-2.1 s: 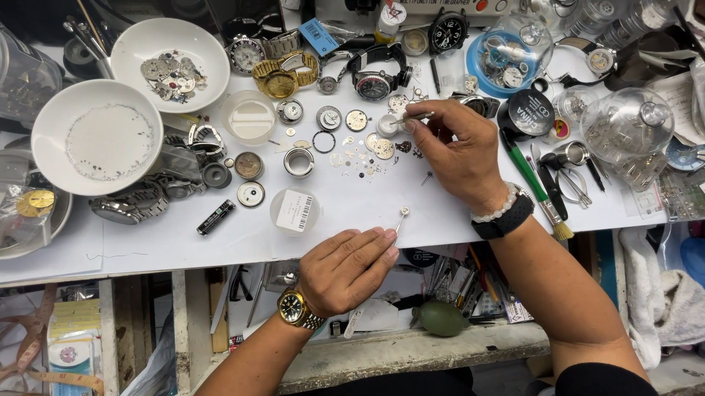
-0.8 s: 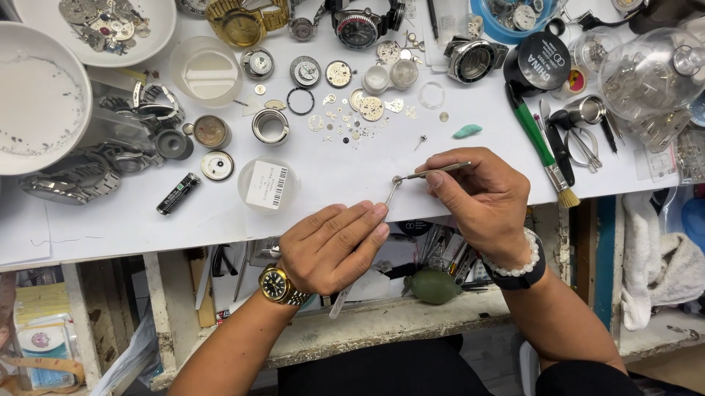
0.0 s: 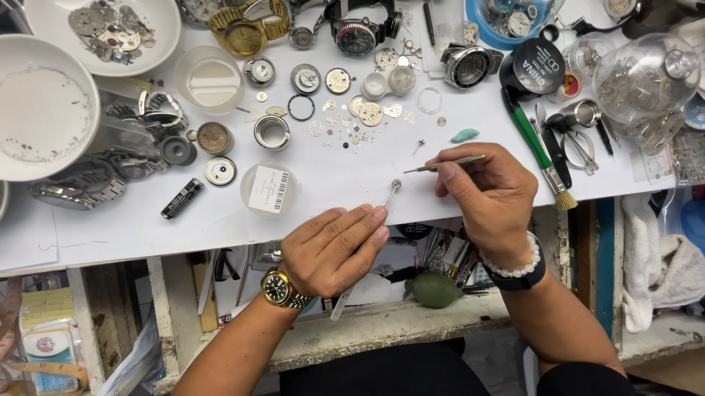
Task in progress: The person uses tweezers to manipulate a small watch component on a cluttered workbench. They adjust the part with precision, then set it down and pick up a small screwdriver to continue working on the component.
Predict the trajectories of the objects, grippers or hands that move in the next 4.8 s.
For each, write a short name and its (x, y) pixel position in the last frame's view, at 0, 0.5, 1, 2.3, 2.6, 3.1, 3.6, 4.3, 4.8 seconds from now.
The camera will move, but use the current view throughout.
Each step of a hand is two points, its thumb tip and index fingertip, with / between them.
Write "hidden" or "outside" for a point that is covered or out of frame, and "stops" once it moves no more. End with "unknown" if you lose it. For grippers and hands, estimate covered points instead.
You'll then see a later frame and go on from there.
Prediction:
small thin metal screwdriver: (445, 164) (401, 56) (396, 66) (436, 175) (435, 177) (436, 173) (453, 150) (401, 56) (402, 59)
right hand: (443, 165)/(443, 154) (395, 55)/(394, 47) (397, 64)/(393, 59) (435, 176)/(435, 165) (431, 179)/(432, 168) (433, 173)/(435, 164) (451, 150)/(455, 140) (398, 58)/(394, 49) (405, 56)/(399, 48)

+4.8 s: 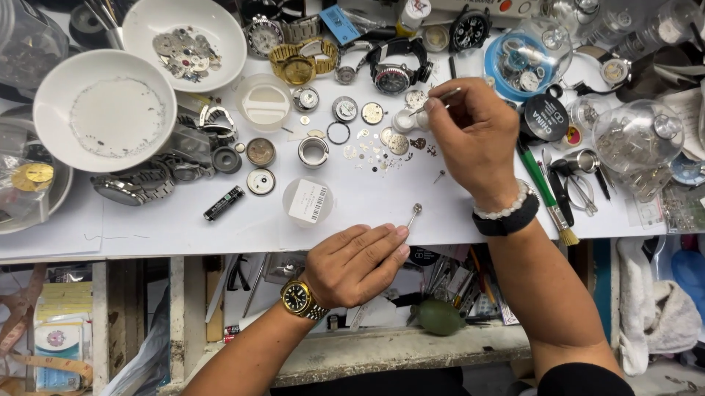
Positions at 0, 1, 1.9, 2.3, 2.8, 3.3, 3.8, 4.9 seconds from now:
small thin metal screwdriver: (434, 102) (452, 207) (448, 99) (431, 110) (440, 109) (469, 204) (460, 205) (461, 202)
right hand: (437, 100)/(433, 93) (444, 205)/(446, 198) (442, 98)/(440, 88) (432, 106)/(429, 99) (439, 105)/(436, 97) (466, 204)/(467, 193) (455, 206)/(452, 192) (456, 202)/(453, 188)

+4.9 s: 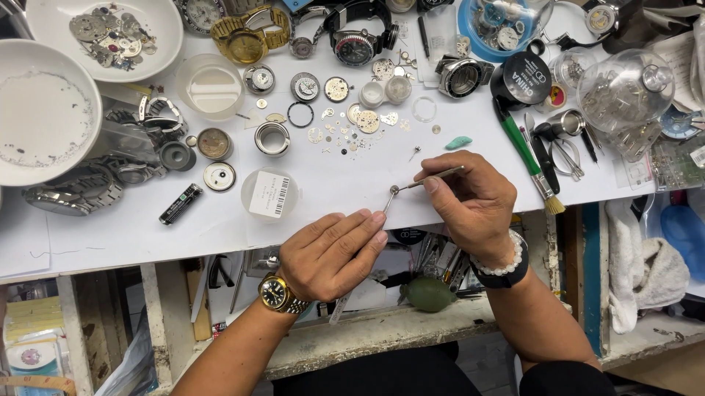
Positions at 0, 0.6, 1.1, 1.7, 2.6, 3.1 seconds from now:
small thin metal screwdriver: (431, 178) (500, 157) (503, 169) (522, 186) hidden hidden
metal tweezers: (387, 206) (389, 208) (390, 214) (441, 311) (497, 177) (497, 175)
left hand: (382, 243)/(389, 238) (387, 244)/(392, 238) (387, 243)/(395, 235) (450, 321)/(422, 299) (382, 250)/(381, 238) (381, 249)/(380, 239)
right hand: (430, 177)/(426, 163) (500, 156)/(504, 123) (494, 169)/(492, 145) (447, 320)/(432, 291) (478, 163)/(486, 148) (479, 162)/(487, 147)

